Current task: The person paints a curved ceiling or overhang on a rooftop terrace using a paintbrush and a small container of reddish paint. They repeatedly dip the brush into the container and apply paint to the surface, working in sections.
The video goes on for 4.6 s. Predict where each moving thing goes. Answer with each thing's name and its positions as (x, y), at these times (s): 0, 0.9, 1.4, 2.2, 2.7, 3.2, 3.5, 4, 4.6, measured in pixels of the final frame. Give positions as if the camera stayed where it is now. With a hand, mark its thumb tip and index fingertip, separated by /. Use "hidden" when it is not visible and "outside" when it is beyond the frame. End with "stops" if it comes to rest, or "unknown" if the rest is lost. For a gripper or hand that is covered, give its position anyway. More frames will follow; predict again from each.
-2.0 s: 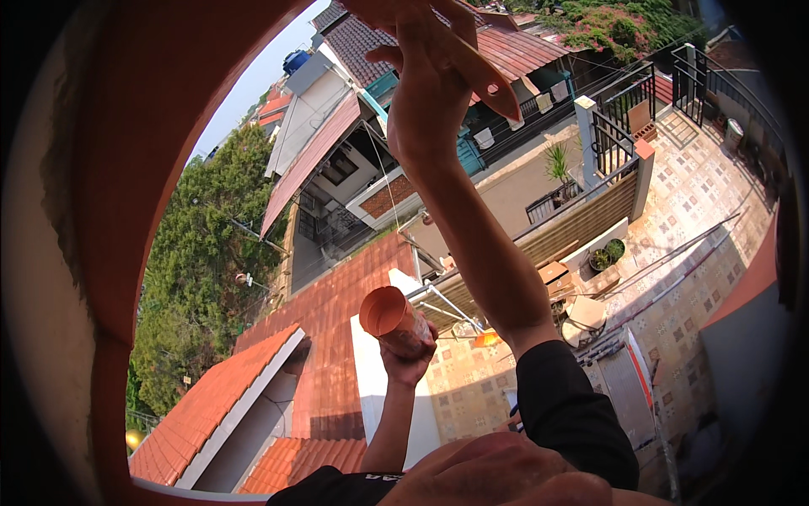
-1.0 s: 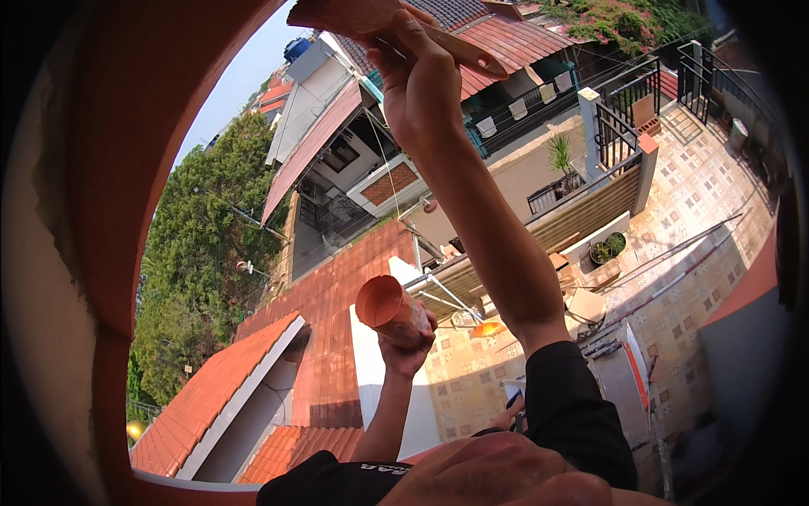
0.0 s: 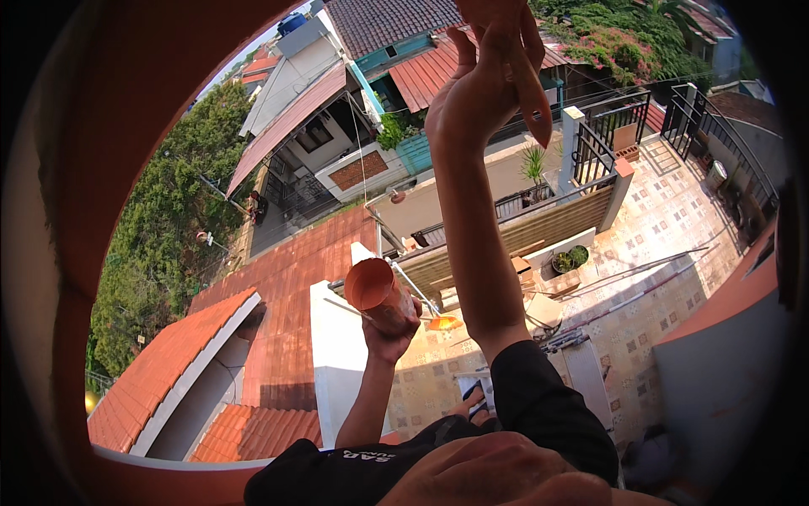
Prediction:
paintbrush with wooden handle: (513, 44) (392, 61) (518, 8) (377, 48) (549, 237) (583, 311) (596, 328) (587, 360) (632, 375)
small cup of reddish paint: (379, 293) (384, 286) (391, 282) (396, 284) (428, 295) (465, 302) (496, 320) (530, 333) (567, 341)
left hand: (368, 300)/(392, 286) (371, 299)/(394, 278) (394, 300)/(395, 274) (382, 291)/(399, 277) (408, 294)/(443, 288) (432, 297)/(474, 292) (464, 310)/(502, 307) (502, 312)/(538, 319) (548, 311)/(577, 327)
right hand: (500, 23)/(510, 7) (365, 40)/(375, 1) outside (363, 29)/outside (571, 236)/(556, 216) (601, 317)/(590, 299) (614, 332)/(609, 308) (599, 359)/(591, 361) (652, 363)/(644, 365)

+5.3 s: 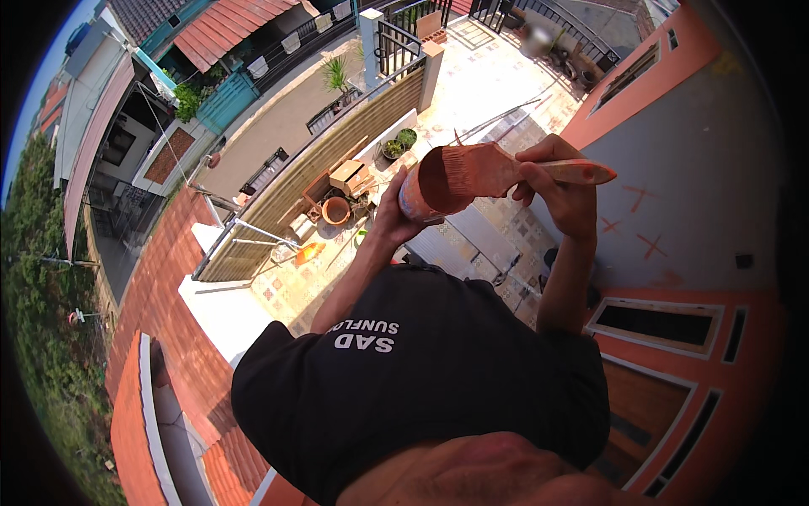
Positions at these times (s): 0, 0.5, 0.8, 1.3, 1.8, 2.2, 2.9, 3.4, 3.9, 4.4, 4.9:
paintbrush with wooden handle: (516, 172) (490, 177) (459, 168) (445, 179) (435, 182) (438, 179) (443, 192) (434, 181) (443, 171) (406, 178) (384, 152)
small cup of reddish paint: (434, 185) (422, 187) (421, 190) (410, 189) (400, 177) (399, 175) (387, 183) (388, 196) (365, 198) (343, 202) (324, 192)
left hand: (400, 166)/(435, 168) (387, 172)/(425, 169) (380, 177)/(420, 172) (367, 182)/(409, 174) (353, 177)/(400, 162) (351, 176)/(395, 162) (342, 182)/(381, 167) (350, 194)/(384, 179) (330, 203)/(359, 186) (309, 212)/(339, 188) (295, 207)/(323, 183)
right hand: (525, 163)/(525, 161) (487, 165)/(491, 166) (441, 163)/(454, 165) (439, 192)/(442, 182) (433, 194)/(429, 180) (427, 182)/(432, 172) (442, 191)/(444, 187) (446, 162)/(445, 167) (465, 151)/(459, 156) (429, 157)/(412, 162) (394, 149)/(382, 142)

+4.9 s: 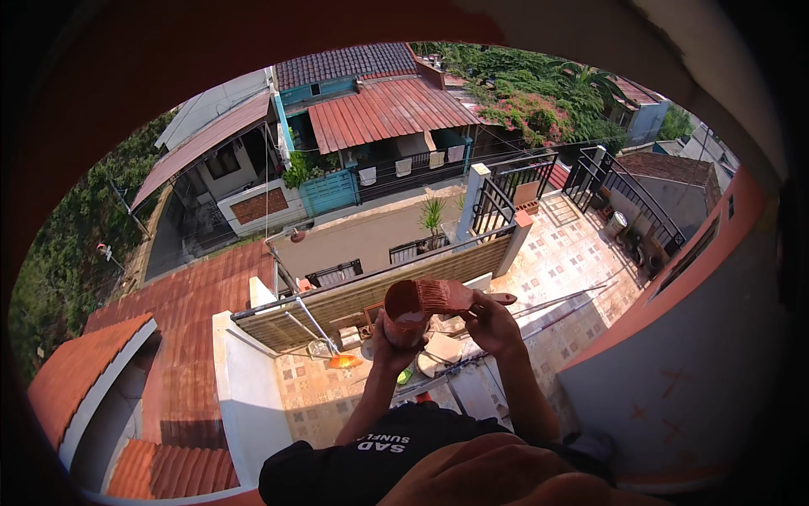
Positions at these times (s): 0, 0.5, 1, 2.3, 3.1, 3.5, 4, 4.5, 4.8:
paintbrush with wooden handle: (465, 299) (560, 93) outside outside outside outside (556, 5) (565, 7) outside
small cup of reddish paint: (406, 311) (395, 288) (389, 287) (389, 303) (396, 299) (393, 307) (397, 305) (394, 308) (389, 308)
left hand: (379, 312)/(408, 304) (374, 293)/(402, 283) (369, 290)/(398, 281) (369, 303)/(396, 295) (374, 302)/(403, 293) (369, 307)/(400, 298) stops
right hand: (474, 299)/(466, 291) (579, 105)/(569, 95) outside outside outside outside outside outside outside

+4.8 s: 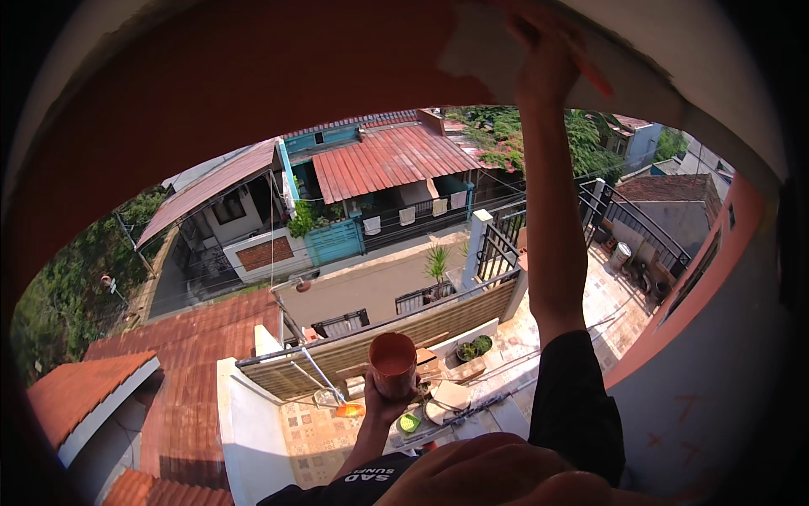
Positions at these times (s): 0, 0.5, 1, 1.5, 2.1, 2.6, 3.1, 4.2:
paintbrush with wooden handle: (556, 35) (558, 37) (570, 20) (538, 20) (518, 36) (512, 28) (531, 43) (535, 39)
right hand: (543, 16)/(550, 22) (543, 5)/(546, 12) outside outside (501, 8)/(510, 12) outside (509, 9)/(515, 7) (521, 5)/(528, 11)

